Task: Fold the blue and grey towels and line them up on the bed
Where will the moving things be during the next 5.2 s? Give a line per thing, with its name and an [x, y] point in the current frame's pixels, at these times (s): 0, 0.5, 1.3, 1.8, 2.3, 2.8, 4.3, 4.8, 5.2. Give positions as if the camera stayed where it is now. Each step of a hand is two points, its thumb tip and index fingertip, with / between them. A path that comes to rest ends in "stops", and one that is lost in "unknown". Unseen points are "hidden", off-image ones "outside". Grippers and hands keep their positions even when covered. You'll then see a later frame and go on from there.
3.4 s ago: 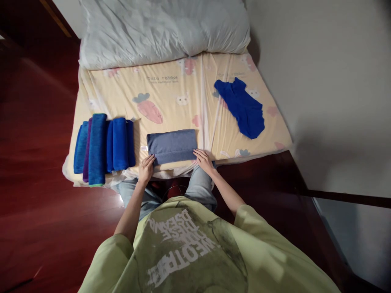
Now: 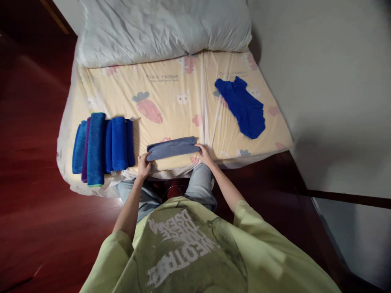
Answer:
grey towel with white lettering: [173, 149] [172, 145] [172, 140] [166, 138] [96, 145] [101, 142] [102, 150] stops
blue towel: [244, 107] [244, 107] [244, 107] [244, 107] [244, 107] [244, 107] [256, 124] [217, 146] [211, 125]
left hand: [151, 161]/[151, 153] [150, 150]/[148, 150] [154, 148]/[156, 143] [147, 148]/[151, 146] [108, 177]/[106, 166] [112, 178]/[106, 164] [189, 148]/[190, 140] [213, 142]/[216, 136] [164, 139]/[170, 132]
right hand: [199, 152]/[194, 146] [195, 143]/[195, 142] [191, 145]/[187, 140] [189, 135]/[185, 133] [111, 117]/[108, 121] [121, 123]/[110, 124] [323, 50]/[303, 53] [254, 125]/[246, 114] [325, 90]/[303, 86]

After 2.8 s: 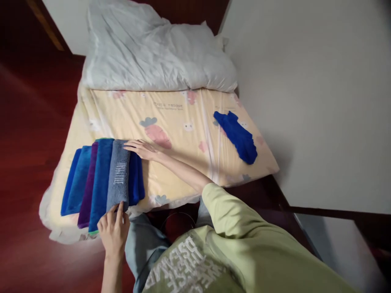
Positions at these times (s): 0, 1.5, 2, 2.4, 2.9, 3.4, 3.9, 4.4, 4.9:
grey towel with white lettering: [119, 174] [109, 175] stops
blue towel: [238, 137] [268, 156] [241, 178] [232, 158] [210, 150] [193, 171] [206, 173] [215, 173] [208, 129]
left hand: [123, 219]/[122, 201] [233, 184]/[232, 176] [254, 178]/[257, 173] [194, 172]/[199, 163] [190, 152]/[167, 132] [174, 195]/[125, 161] [117, 204]/[87, 169] [154, 159]/[138, 158] [150, 115]/[137, 111]
right hand: [136, 150]/[123, 151] [343, 122]/[323, 119] [323, 177]/[308, 165] [362, 153]/[346, 147] [315, 153]/[305, 148] [281, 165]/[273, 160] [295, 171]/[290, 169] [296, 156]/[296, 154] [281, 133]/[276, 130]

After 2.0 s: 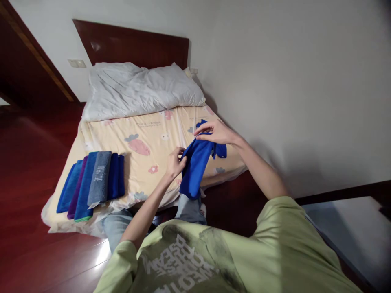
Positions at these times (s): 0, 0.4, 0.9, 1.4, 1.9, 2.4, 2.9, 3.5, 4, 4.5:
blue towel: [195, 165] [189, 151] [168, 147] [153, 163] [161, 162] [174, 164] [168, 133] [174, 169] [175, 170] [176, 172]
left hand: [185, 156]/[187, 152] [153, 163]/[158, 157] [112, 135]/[110, 130] [85, 141]/[78, 140] [68, 149]/[64, 146] [107, 147]/[101, 151] [109, 126]/[105, 126] [135, 196]/[138, 194] [135, 170]/[136, 170] [134, 159]/[133, 160]
right hand: [196, 139]/[193, 136] [219, 123]/[212, 122] [234, 133]/[228, 132] [220, 148]/[215, 146] [231, 151]/[228, 150] [233, 140]/[232, 139] [222, 126]/[220, 125] [217, 170]/[215, 167] [214, 155]/[212, 153] [203, 148]/[202, 147]

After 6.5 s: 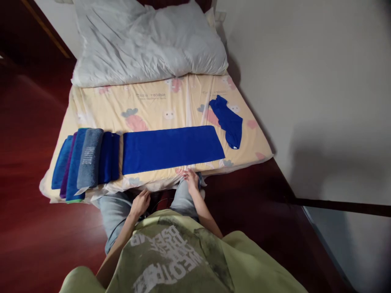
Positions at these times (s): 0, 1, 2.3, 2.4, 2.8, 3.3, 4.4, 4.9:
blue towel: [173, 149] [175, 147] [179, 144] [179, 142] [181, 133] [155, 107] [141, 128] [151, 150]
left hand: [150, 195]/[153, 193] [177, 130]/[177, 128] [176, 120]/[177, 120] [176, 117]/[177, 117] [154, 84]/[151, 85] [53, 23]/[55, 24] [85, 94]/[85, 93] [126, 169]/[126, 165]
right hand: [188, 170]/[187, 170] [181, 164]/[181, 165] [185, 164]/[183, 167] [188, 164]/[186, 166] [219, 133]/[215, 142] [240, 50]/[233, 76] [186, 103]/[189, 108] [177, 165]/[180, 168]

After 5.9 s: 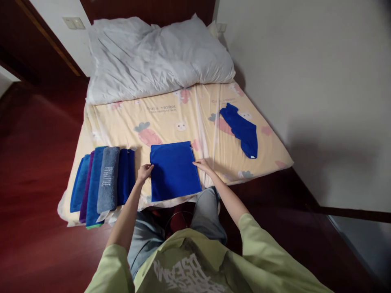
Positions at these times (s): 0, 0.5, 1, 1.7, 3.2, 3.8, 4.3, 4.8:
blue towel: [175, 170] [175, 171] [175, 169] [174, 168] [172, 161] [173, 163] [174, 172] [174, 171]
left hand: [154, 165]/[152, 167] [154, 150]/[154, 150] [152, 144]/[153, 144] [153, 144]/[153, 144] [161, 191]/[162, 181] [155, 192]/[161, 184] [152, 203]/[158, 192] [153, 195]/[155, 191]
right hand: [191, 162]/[195, 165] [186, 147]/[187, 148] [189, 142]/[190, 144] [187, 140]/[188, 141] [195, 180]/[192, 172] [198, 183]/[191, 177] [202, 191]/[195, 186] [202, 185]/[199, 181]

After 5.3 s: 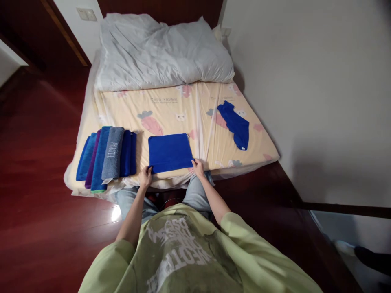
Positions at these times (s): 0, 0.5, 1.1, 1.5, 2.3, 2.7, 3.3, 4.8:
left hand: [151, 167]/[152, 170] [151, 166]/[152, 167] [151, 167]/[150, 164] [155, 173]/[158, 167] [150, 180]/[155, 172] [151, 167]/[150, 166] stops
right hand: [192, 159]/[192, 162] [192, 159]/[192, 160] [192, 160]/[193, 158] [193, 168]/[187, 163] [196, 172]/[190, 167] [193, 161]/[192, 161] stops

